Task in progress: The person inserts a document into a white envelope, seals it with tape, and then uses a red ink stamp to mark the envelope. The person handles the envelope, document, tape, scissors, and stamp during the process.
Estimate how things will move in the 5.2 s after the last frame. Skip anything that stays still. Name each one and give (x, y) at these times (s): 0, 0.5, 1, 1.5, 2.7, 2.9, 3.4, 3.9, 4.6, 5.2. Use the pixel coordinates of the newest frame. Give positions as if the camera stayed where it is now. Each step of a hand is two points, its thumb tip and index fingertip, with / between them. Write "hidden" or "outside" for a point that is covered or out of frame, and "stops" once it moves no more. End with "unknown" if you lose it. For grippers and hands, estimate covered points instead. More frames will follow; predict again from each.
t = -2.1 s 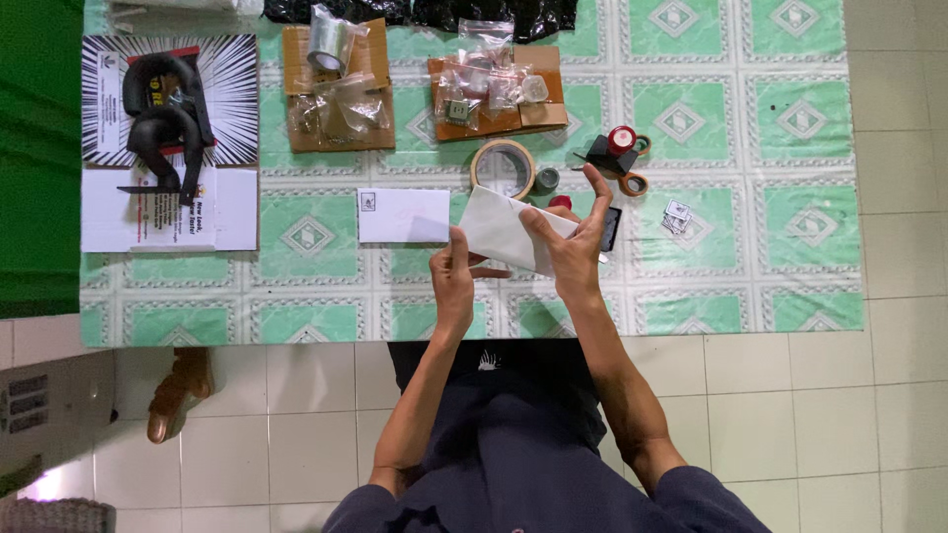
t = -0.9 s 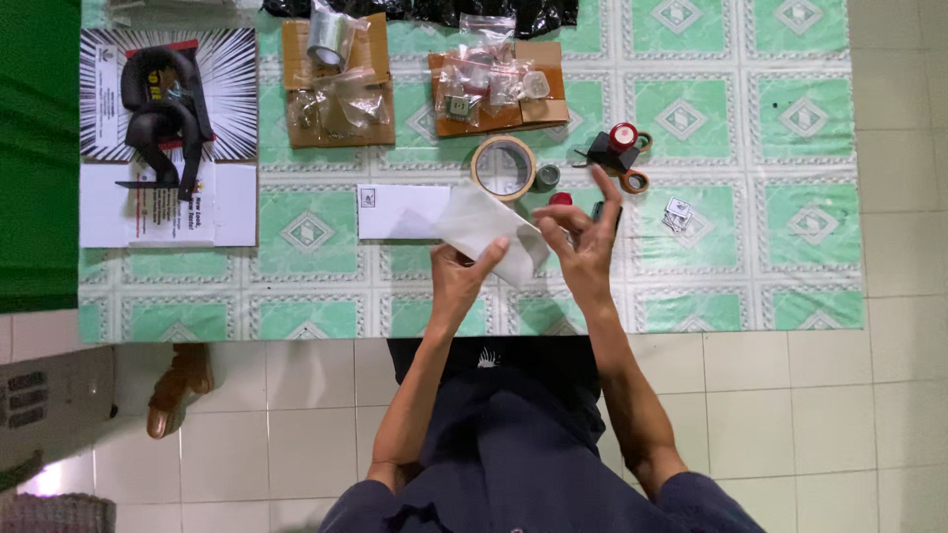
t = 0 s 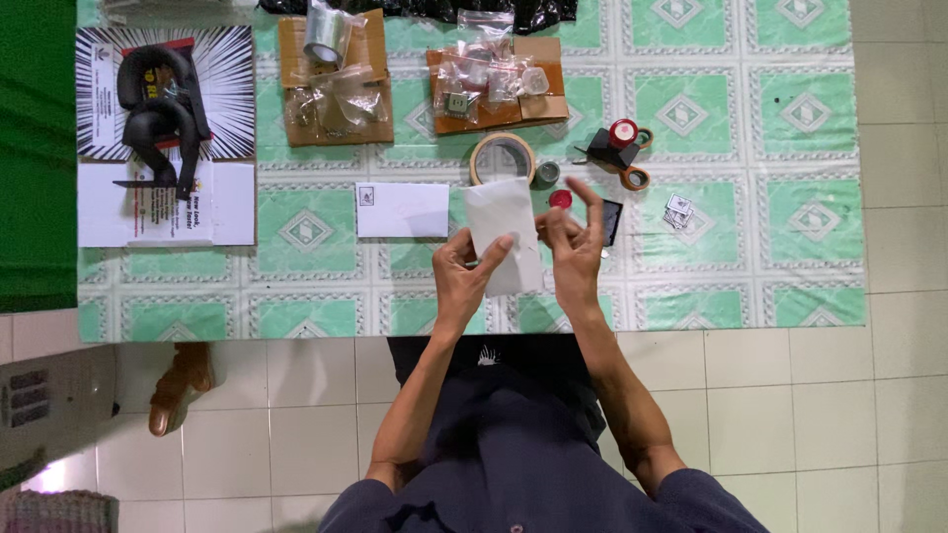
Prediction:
white envelope: (502, 237) (500, 240) (494, 235) (493, 241) (517, 274) (513, 275) (515, 256) (516, 264) (506, 277) (506, 277)
left hand: (505, 237)/(497, 245) (479, 227)/(485, 228) (458, 224)/(475, 224) (493, 237)/(492, 233) (494, 226)/(491, 241) (499, 229)/(502, 231) (501, 233)/(490, 259) (497, 245)/(482, 263) (499, 196)/(495, 185) (496, 207)/(494, 197)
right hand: (551, 213)/(569, 183) (526, 231)/(572, 180) (523, 243)/(528, 232) (528, 245)/(526, 252) (523, 235)/(525, 232) (519, 232)/(522, 241) (546, 208)/(541, 228) (534, 224)/(533, 222) (595, 206)/(595, 222) (633, 174)/(660, 135)

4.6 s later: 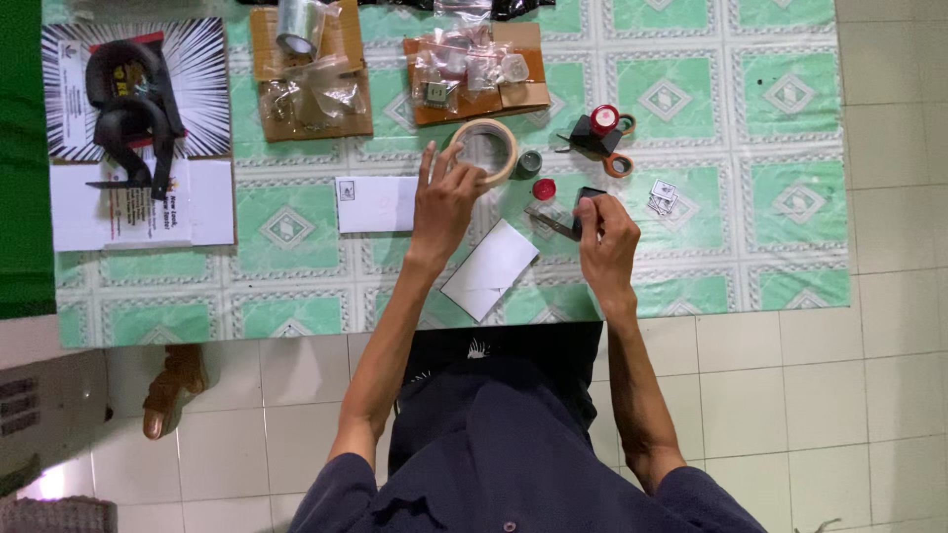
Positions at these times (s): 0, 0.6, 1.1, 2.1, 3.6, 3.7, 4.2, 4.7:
roll of beige masking tape: (483, 151) (480, 174) (482, 181) (483, 213) (486, 216) (487, 214) (487, 207) (488, 216)
orange-handled scissors: (604, 148) (604, 148) (613, 128) (598, 149) (601, 146) (600, 140) (633, 135) (560, 200)
red ink stamp with black base: (600, 127) (600, 127) (589, 98) (580, 98) stops
left hand: (485, 187)/(481, 176) (481, 199)/(479, 188) (479, 201)/(474, 184) (498, 229)/(477, 208) (498, 210)/(501, 172) (500, 209)/(503, 172) (501, 207)/(501, 162) (503, 220)/(504, 172)
right hand: (582, 197)/(583, 212) (620, 163)/(646, 122) (587, 112)/(599, 74) (501, 187)/(502, 151) (619, 167)/(613, 129) (619, 170)/(613, 131) (645, 152)/(651, 127) (562, 235)/(579, 211)

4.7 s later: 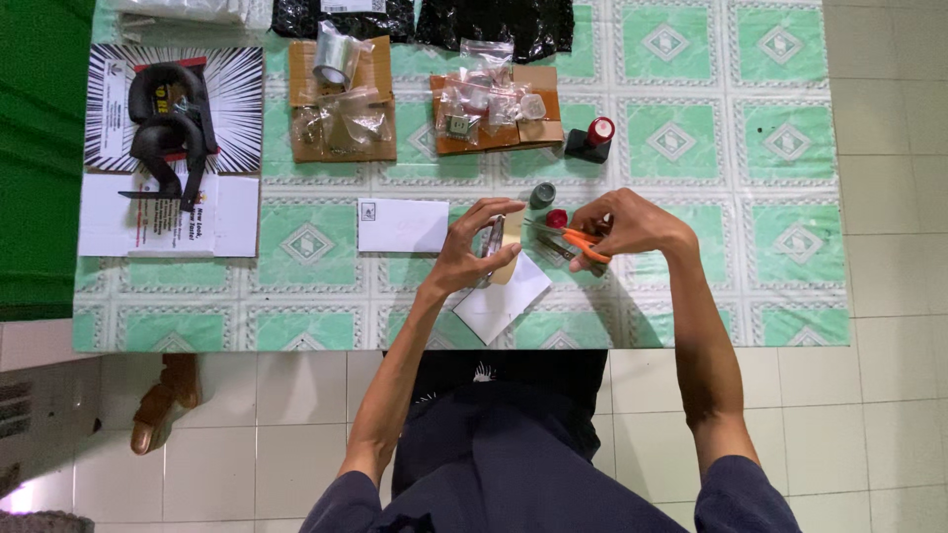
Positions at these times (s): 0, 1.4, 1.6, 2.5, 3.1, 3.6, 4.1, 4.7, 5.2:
roll of beige masking tape: (502, 247) (503, 255) (505, 256) (489, 204) stops
orange-handled scissors: (569, 235) (559, 237) (559, 242) (608, 184) (607, 211) (596, 218) (624, 194) (631, 175) (624, 176)
small piece of masking tape: hidden (516, 208) (513, 190) (525, 188) (545, 211) (534, 226) (508, 220) (506, 231) (509, 235)
left hand: (516, 251)/(519, 207) (519, 260)/(514, 197) (522, 260)/(495, 186) (519, 216)/(488, 150) (540, 235)/(524, 194) (522, 230)/(522, 224) (502, 229)/(499, 220) (501, 235)/(497, 222) (507, 242)/(487, 202)
right hand: (572, 268)/(587, 246) (568, 268)/(573, 245) (568, 277)/(570, 241) (569, 194)/(578, 182) (560, 215)/(577, 205) (551, 226)/(565, 217) (605, 209)/(628, 203) (617, 186)/(633, 175) (562, 207)/(569, 202)

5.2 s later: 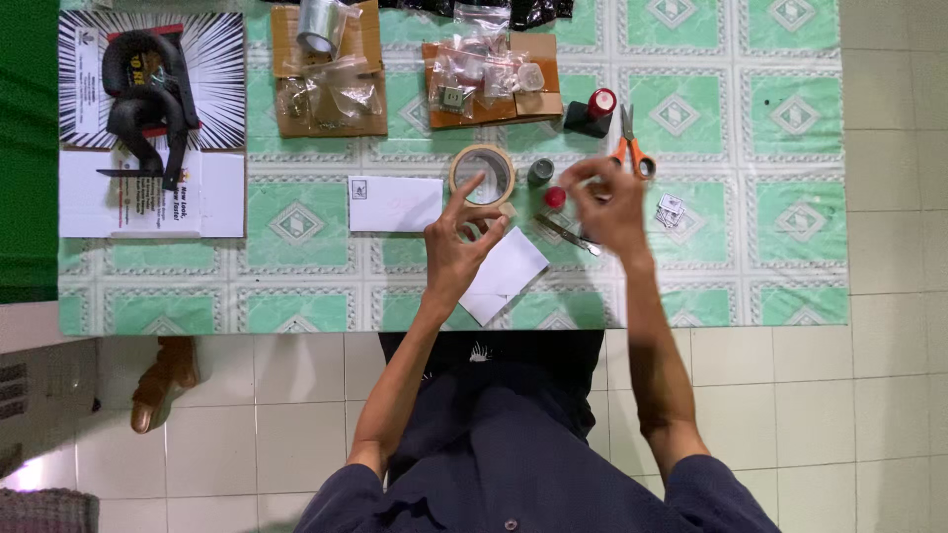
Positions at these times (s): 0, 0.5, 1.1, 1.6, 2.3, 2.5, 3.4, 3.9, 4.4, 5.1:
white envelope: (501, 275) (501, 275) (501, 275) (501, 275) (500, 274) (502, 267) (513, 229) (507, 229) (521, 236) (526, 236)
small piece of masking tape: (507, 212) (541, 197) (563, 142) (557, 137) (541, 182) (535, 213) (579, 181) (586, 167) (577, 164) (601, 164)
left hand: (504, 220)/(483, 177) (509, 219)/(487, 173) (499, 200)/(490, 190) (493, 203)/(492, 191) (506, 288)/(475, 251) (504, 280)/(486, 250) (472, 214)/(478, 224) (485, 218)/(494, 218) (508, 240)/(508, 238) (512, 248)/(509, 229)
right hand: (561, 181)/(570, 177) (543, 198)/(553, 187) (528, 196)/(577, 147) (531, 192)/(580, 138) (546, 197)/(574, 161) (536, 213)/(554, 187) (537, 215)/(601, 179) (536, 220)/(609, 169) (534, 212)/(601, 158) (552, 199)/(634, 160)

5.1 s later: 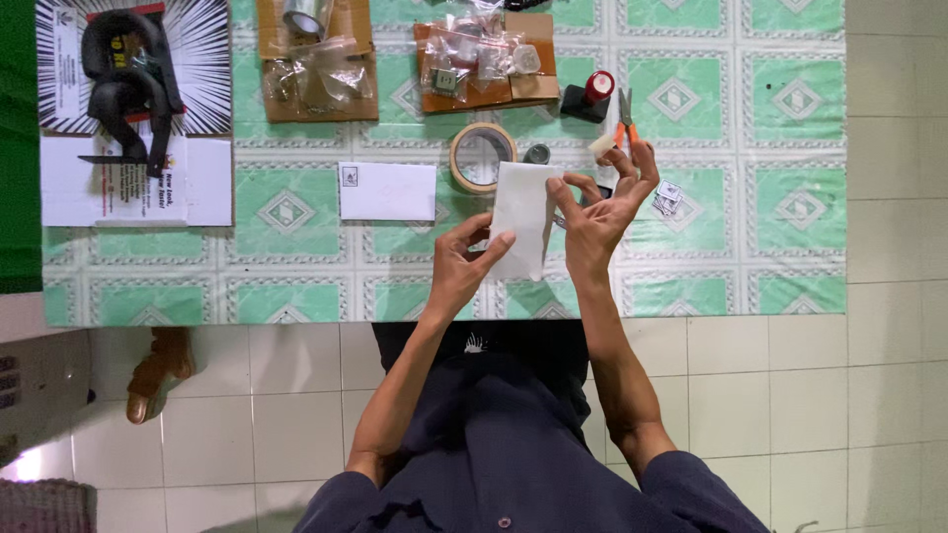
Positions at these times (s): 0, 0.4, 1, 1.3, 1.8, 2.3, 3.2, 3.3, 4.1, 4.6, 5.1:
small piece of masking tape: (601, 147) (617, 157) (509, 213) (509, 212) (509, 209) (510, 211) (520, 216) (521, 218) (523, 216) (519, 213) (516, 210)
left hand: (508, 233)/(506, 213) (491, 218)/(484, 194) (512, 232)/(502, 206) (509, 230)/(500, 205) (504, 221)/(498, 205) (506, 219)/(502, 205) (513, 222)/(509, 210) (510, 227)/(509, 215) (514, 228)/(506, 193) (513, 222)/(510, 213) (498, 206)/(506, 205)
right hand: (550, 183)/(636, 142) (583, 184)/(650, 163) (523, 217)/(559, 166) (522, 215)/(563, 163) (519, 215)/(563, 161) (522, 221)/(570, 171) (526, 223)/(573, 181) (524, 223)/(560, 181) (528, 222)/(559, 174) (531, 223)/(560, 173) (526, 221)/(569, 167)

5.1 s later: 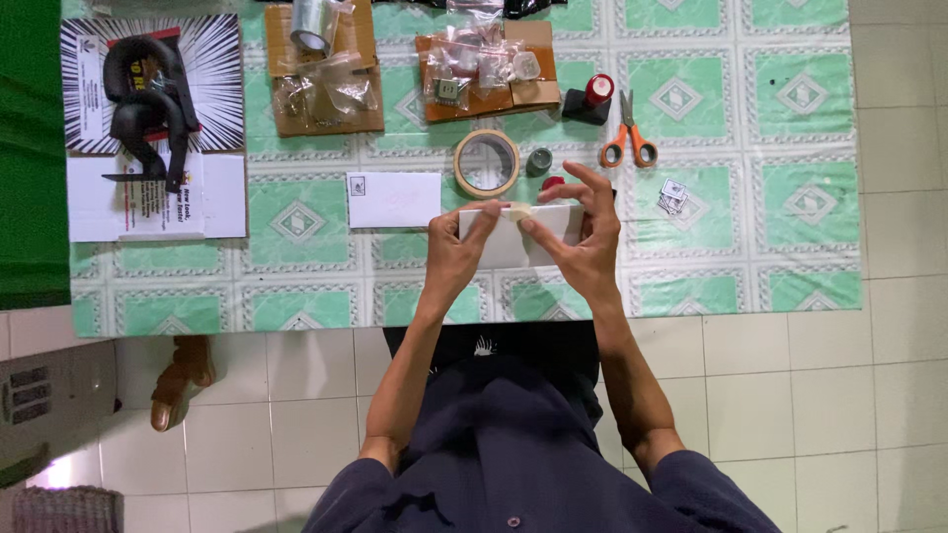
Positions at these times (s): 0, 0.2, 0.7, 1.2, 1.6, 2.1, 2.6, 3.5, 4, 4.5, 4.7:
white envelope: (518, 237) (517, 239) (516, 239) (518, 233) (511, 238) (510, 228) (516, 254) (517, 254) (525, 260) (529, 246) (523, 237)
small piece of masking tape: (517, 212) (520, 214) (516, 214) (513, 211) (509, 214) (513, 226) (517, 239) (524, 241) (537, 266) (532, 239) (525, 228)
left hand: (500, 208)/(509, 207) (510, 222)/(510, 214) (510, 223)/(508, 217) (500, 217)/(505, 222) (483, 209)/(491, 222) (503, 236)/(509, 221) (510, 239)/(504, 230) (514, 250)/(499, 224) (526, 275)/(534, 273) (518, 251)/(525, 237) (510, 240)/(517, 223)
right hand: (527, 223)/(568, 168) (534, 213)/(567, 163) (563, 200)/(573, 188) (575, 203)/(588, 177) (551, 207)/(543, 190) (525, 239)/(550, 199) (525, 242)/(539, 211) (527, 240)/(550, 233) (543, 255)/(546, 273) (534, 235)/(542, 238) (530, 226)/(537, 225)

